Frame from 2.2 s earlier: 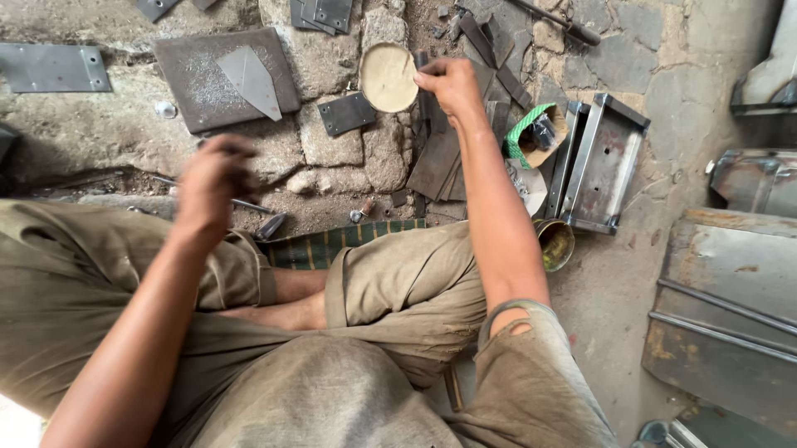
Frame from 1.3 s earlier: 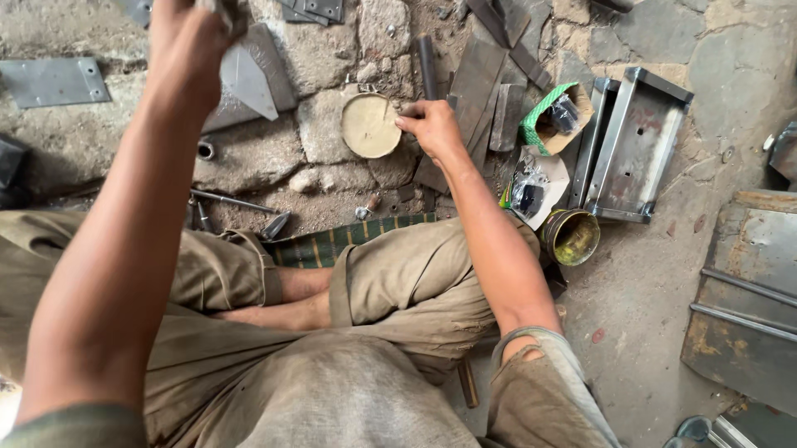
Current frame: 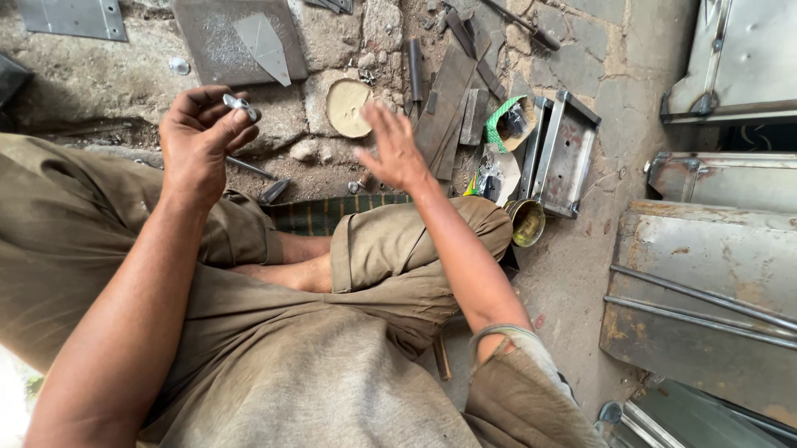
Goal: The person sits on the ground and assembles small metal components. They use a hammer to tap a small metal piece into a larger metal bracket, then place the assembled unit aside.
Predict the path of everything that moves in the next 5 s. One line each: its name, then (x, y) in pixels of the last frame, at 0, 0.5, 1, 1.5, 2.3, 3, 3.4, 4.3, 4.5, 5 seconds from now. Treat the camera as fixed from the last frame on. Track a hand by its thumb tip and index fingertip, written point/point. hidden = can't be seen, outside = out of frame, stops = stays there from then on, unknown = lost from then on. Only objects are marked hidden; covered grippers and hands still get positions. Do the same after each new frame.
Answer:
small silver metal fitting: (240, 107) (241, 109) (239, 105) (239, 104) (267, 115) (275, 119) (247, 102) (166, 56) (138, 54) (167, 50)
left hand: (239, 109)/(224, 91) (244, 116)/(227, 99) (245, 111)/(225, 93) (245, 110)/(226, 92) (268, 126)/(254, 104) (272, 130)/(262, 108) (249, 115)/(230, 92) (167, 70)/(140, 57) (141, 64)/(111, 53) unknown
right hand: (352, 150)/(370, 90) (334, 136)/(353, 75) (353, 162)/(369, 110) (347, 166)/(363, 113) (386, 129)/(388, 99) (336, 147)/(321, 99) (393, 126)/(414, 91) (412, 176)/(413, 158) (482, 173)/(496, 157) (470, 367)/(510, 377)

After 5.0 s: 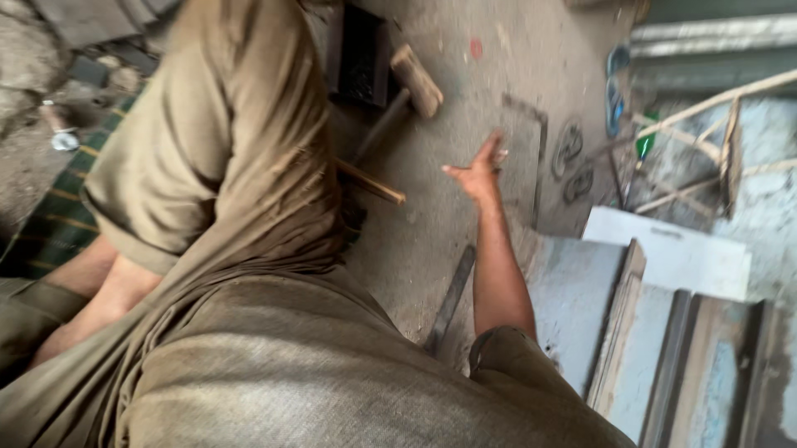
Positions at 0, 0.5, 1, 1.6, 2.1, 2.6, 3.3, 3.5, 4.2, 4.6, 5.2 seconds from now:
right hand: (442, 159)/(485, 132) (296, 241)/(281, 218) outside outside outside outside outside outside outside outside outside

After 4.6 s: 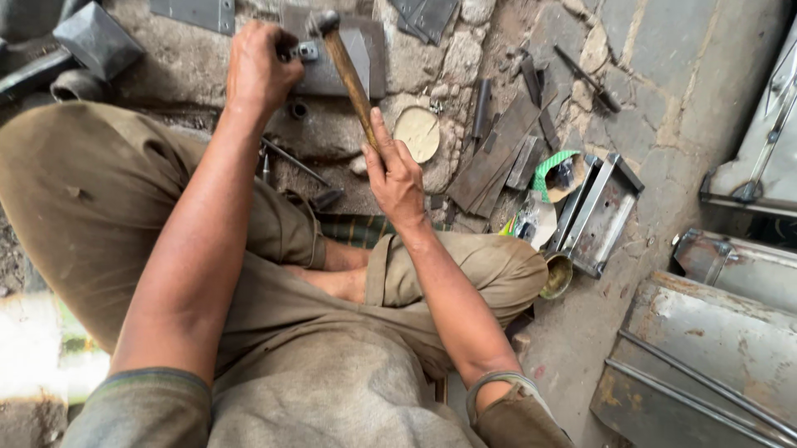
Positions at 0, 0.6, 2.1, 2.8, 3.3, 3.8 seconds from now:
small silver metal fitting: (303, 51) (297, 51) (319, 107) (343, 125) stops
wooden-handled ball-peen hammer: (355, 90) (350, 104) (370, 229) stops
left hand: (298, 54)/(294, 37) (297, 56)/(294, 34) (314, 119)/(311, 93) (337, 135)/(336, 111) stops
right hand: (364, 148)/(374, 112) (359, 158)/(373, 123) (407, 178)/(432, 134) (372, 173)/(385, 105) (362, 172)/(378, 115) (362, 171)/(373, 116)

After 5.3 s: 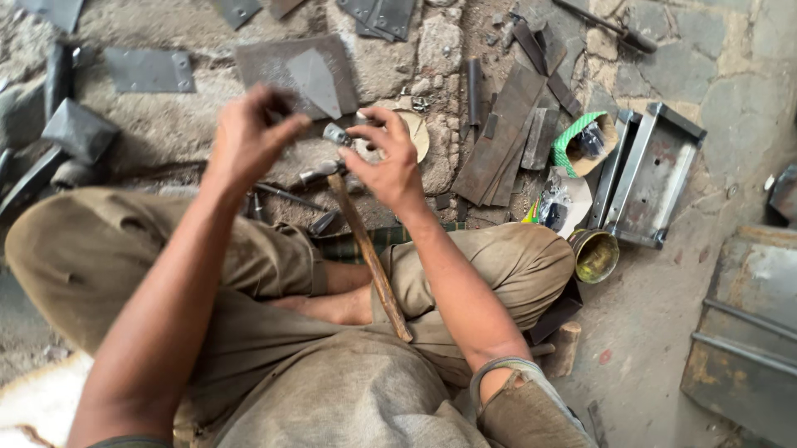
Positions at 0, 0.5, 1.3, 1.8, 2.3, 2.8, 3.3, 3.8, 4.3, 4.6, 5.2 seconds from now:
small silver metal fitting: (337, 134) (367, 116) (304, 120) (306, 124) (303, 125) (304, 124) (355, 110) (413, 170) (406, 167) (401, 168) (381, 172)
light gray tapered metal plate: (314, 82) (293, 93) (299, 93) (299, 94) (299, 94) (299, 94) (299, 94) (267, 68) (201, 88) (186, 119) (191, 124)
rusty tapered metal plate: (284, 6) (284, 6) (284, 6) (284, 6) (284, 6) (284, 6) (284, 6) (284, 6) (284, 6) (284, 6) outside
left hand: (305, 123)/(299, 103) (299, 112)/(258, 96) (294, 137)/(289, 102) (290, 135)/(293, 110) (287, 133)/(292, 111) (288, 133)/(291, 111) (255, 61)/(250, 53) (274, 55)/(247, 22) (184, 67)/(181, 66) (169, 71)/(151, 61) (272, 6)/outside
right hand: (346, 154)/(351, 133) (379, 134)/(374, 119) (312, 134)/(314, 112) (308, 137)/(310, 114) (308, 140)/(309, 116) (310, 140)/(310, 116) (361, 135)/(363, 120) (417, 185)/(418, 169) (410, 181)/(411, 162) (404, 182)/(404, 165) (388, 188)/(385, 178)

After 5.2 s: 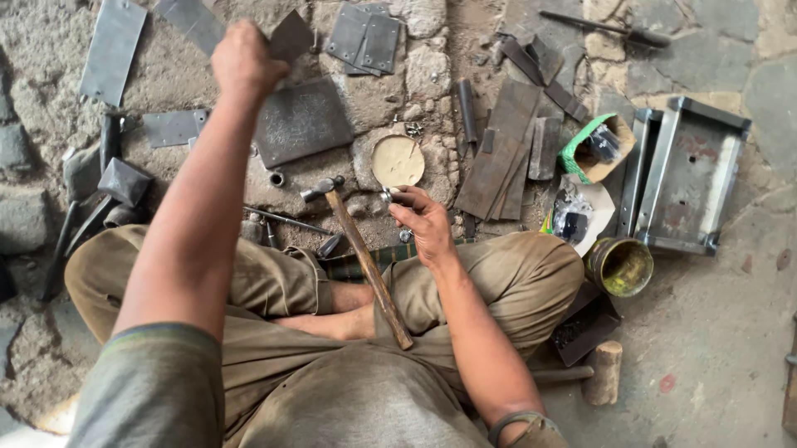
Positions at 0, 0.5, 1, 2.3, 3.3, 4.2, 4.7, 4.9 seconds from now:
small silver metal fitting: (389, 195) (379, 198) (323, 214) (291, 195) (317, 201) (316, 200) (319, 205) (324, 208)
rusty tapered metal plate: (290, 37) (288, 140) (286, 130) stops
left hand: (283, 61)/(256, 41) (287, 112)/(291, 99) (314, 228)/(318, 201) (287, 207)/(277, 185) (316, 213)/(308, 193) (310, 212)/(306, 190) (313, 214)/(313, 193) (312, 213)/(316, 205)
right hand: (397, 210)/(394, 200) (390, 208)/(384, 206) (339, 218)/(331, 220) (420, 205)/(426, 157) (342, 247)/(330, 189) (342, 237)/(330, 192) (337, 220)/(336, 197) (336, 217)/(338, 205)

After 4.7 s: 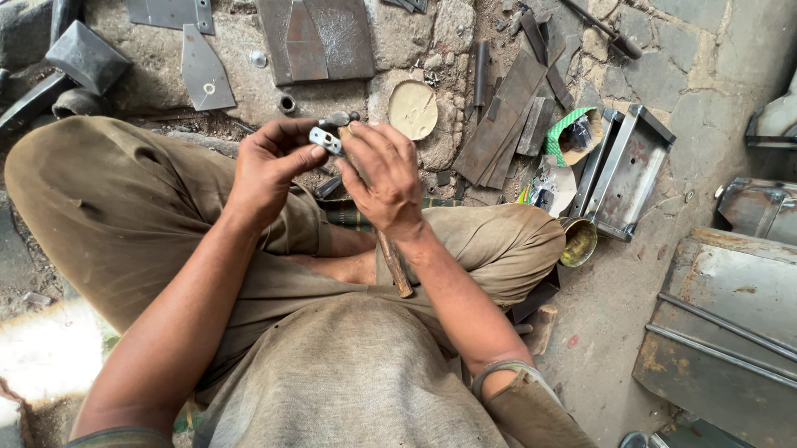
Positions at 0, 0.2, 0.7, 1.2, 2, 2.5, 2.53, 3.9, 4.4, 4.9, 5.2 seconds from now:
small silver metal fitting: (325, 141) (329, 146) (328, 142) (304, 94) (303, 93) (304, 92) (303, 92) (423, 156) (427, 156) (427, 146) (369, 156)
rusty tapered metal plate: (305, 44) (305, 44) (305, 44) (305, 44) (305, 44) (305, 44) (305, 44) outside outside outside hidden
long gray rectangular metal plate: outside outside outside outside outside outside outside outside outside outside (302, 41)
left hand: (317, 149)/(316, 126) (315, 149)/(316, 140) (313, 140)/(310, 146) (295, 107)/(288, 74) (295, 109)/(292, 79) (295, 106)/(292, 81) (295, 106)/(292, 80) outside outside (211, 2)/outside (301, 89)/(287, 26)
right hand: (343, 161)/(350, 135) (341, 157)/(346, 144) (339, 156)/(343, 135) (315, 107)/(315, 85) (313, 106)/(309, 81) (312, 107)/(307, 79) (312, 106)/(307, 78) (428, 175)/(428, 158) (431, 171)/(431, 156) (429, 164)/(428, 149) (382, 168)/(373, 161)

